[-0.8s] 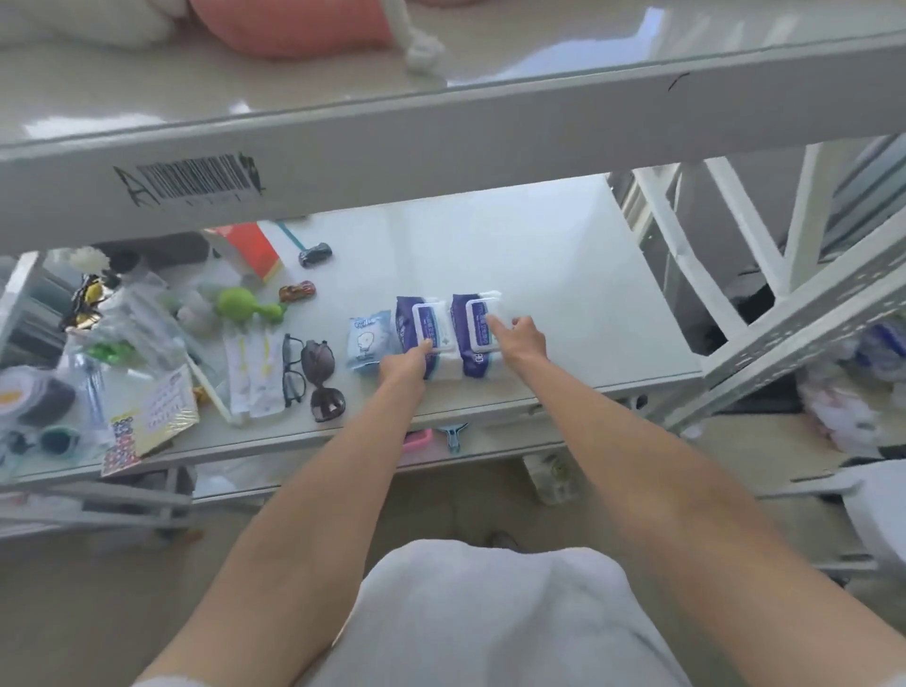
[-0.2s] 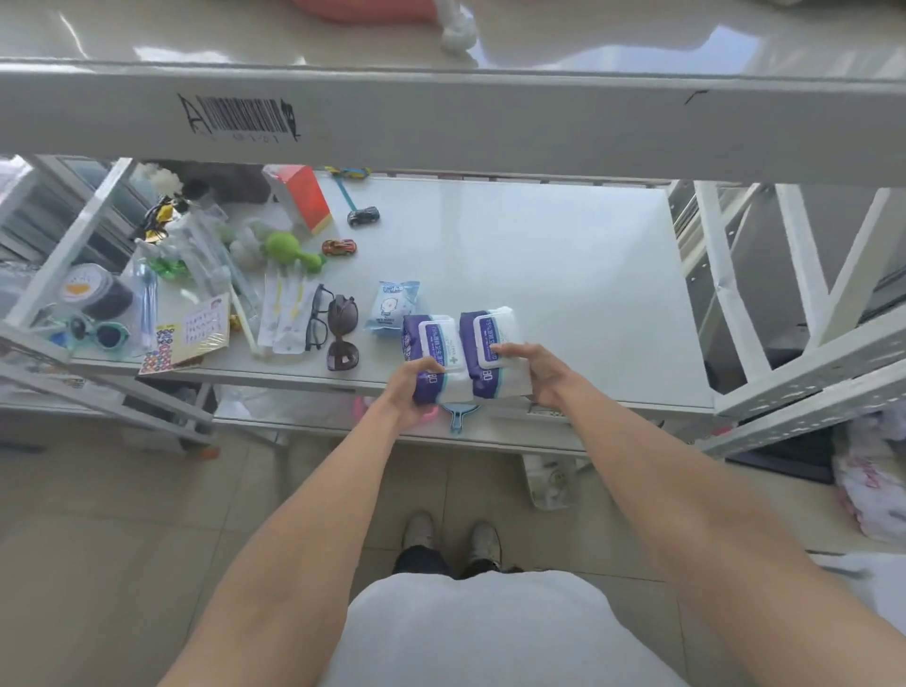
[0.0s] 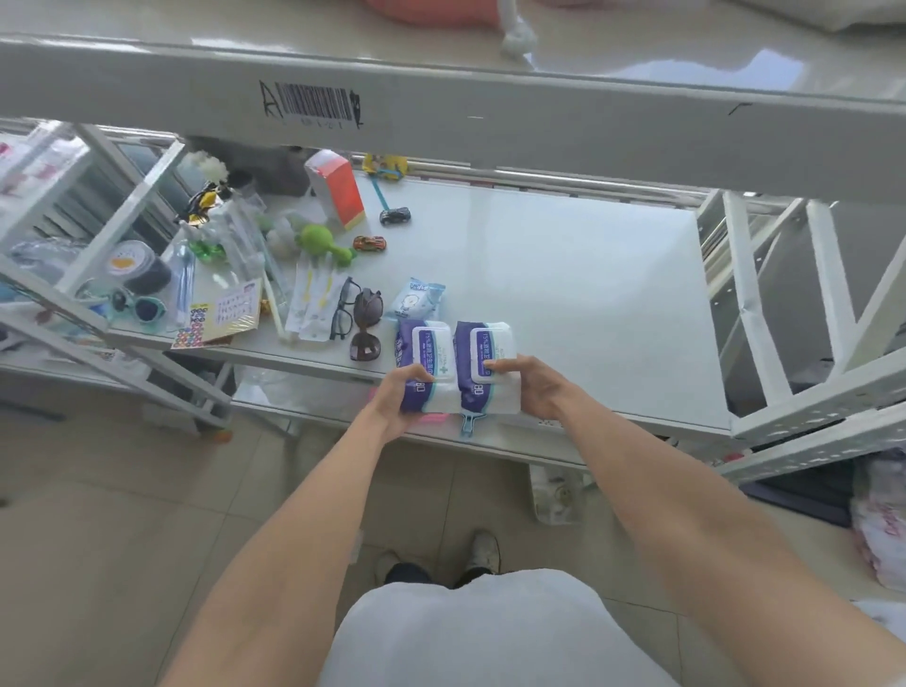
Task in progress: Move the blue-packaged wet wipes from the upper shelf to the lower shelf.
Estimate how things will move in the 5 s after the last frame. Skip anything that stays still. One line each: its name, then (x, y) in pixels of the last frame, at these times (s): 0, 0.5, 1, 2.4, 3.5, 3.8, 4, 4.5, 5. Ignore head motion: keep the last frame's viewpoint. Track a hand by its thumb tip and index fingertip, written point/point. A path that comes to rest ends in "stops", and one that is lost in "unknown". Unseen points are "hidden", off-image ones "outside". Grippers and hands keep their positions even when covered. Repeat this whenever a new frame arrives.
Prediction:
dark blue and white wet wipes pack: (426, 364) (247, 428) outside outside outside outside outside outside outside
dark blue and white wet wipes pack: (487, 367) (326, 400) (62, 531) outside outside outside outside outside outside
left hand: (433, 383)/(442, 369) (256, 448)/(279, 422) outside outside outside outside outside outside outside
right hand: (484, 373)/(473, 367) (302, 399)/(305, 404) (22, 547)/(23, 557) outside outside outside outside outside outside

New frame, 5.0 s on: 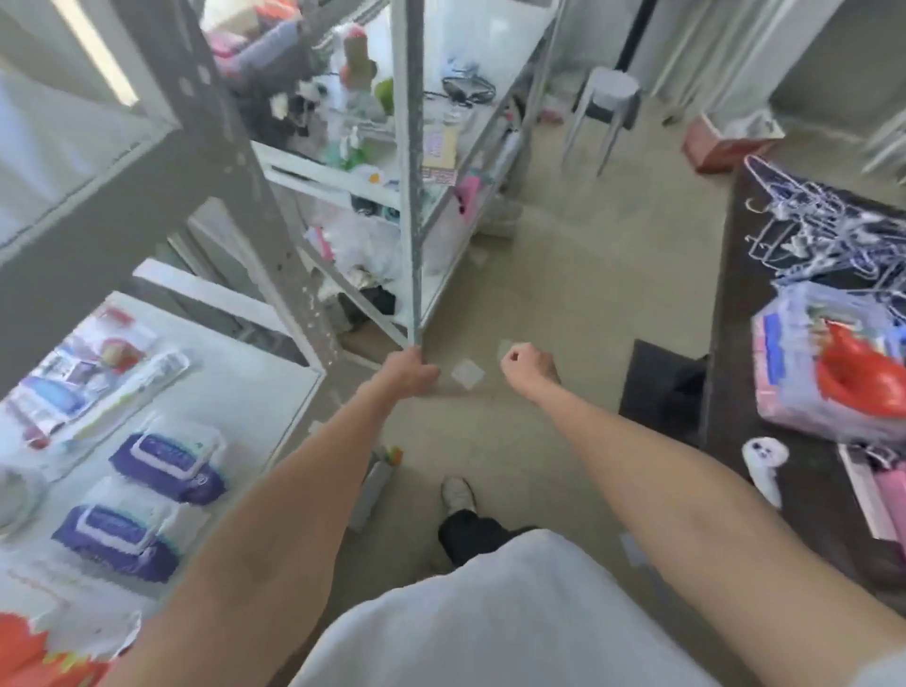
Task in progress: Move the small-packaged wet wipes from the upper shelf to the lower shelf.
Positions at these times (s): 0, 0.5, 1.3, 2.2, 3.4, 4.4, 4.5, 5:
small light blue wet wipes pack: (460, 68) (460, 68) (460, 68) (460, 68) (502, 131) (553, 447) (542, 486) (435, 681)
left hand: (435, 370)/(425, 369) (567, 285)/(554, 270) (599, 155)/(588, 159) (509, 44)/(506, 47) (506, 126)/(498, 139) (565, 445)/(549, 443) (551, 487)/(536, 483) (444, 686)/(447, 677)
right hand: (512, 363)/(504, 370) (621, 304)/(619, 312) (658, 154)/(658, 160) (526, 52)/(521, 56) (522, 108)/(513, 121) (566, 437)/(565, 445) (554, 474)/(556, 481) (459, 669)/(447, 668)

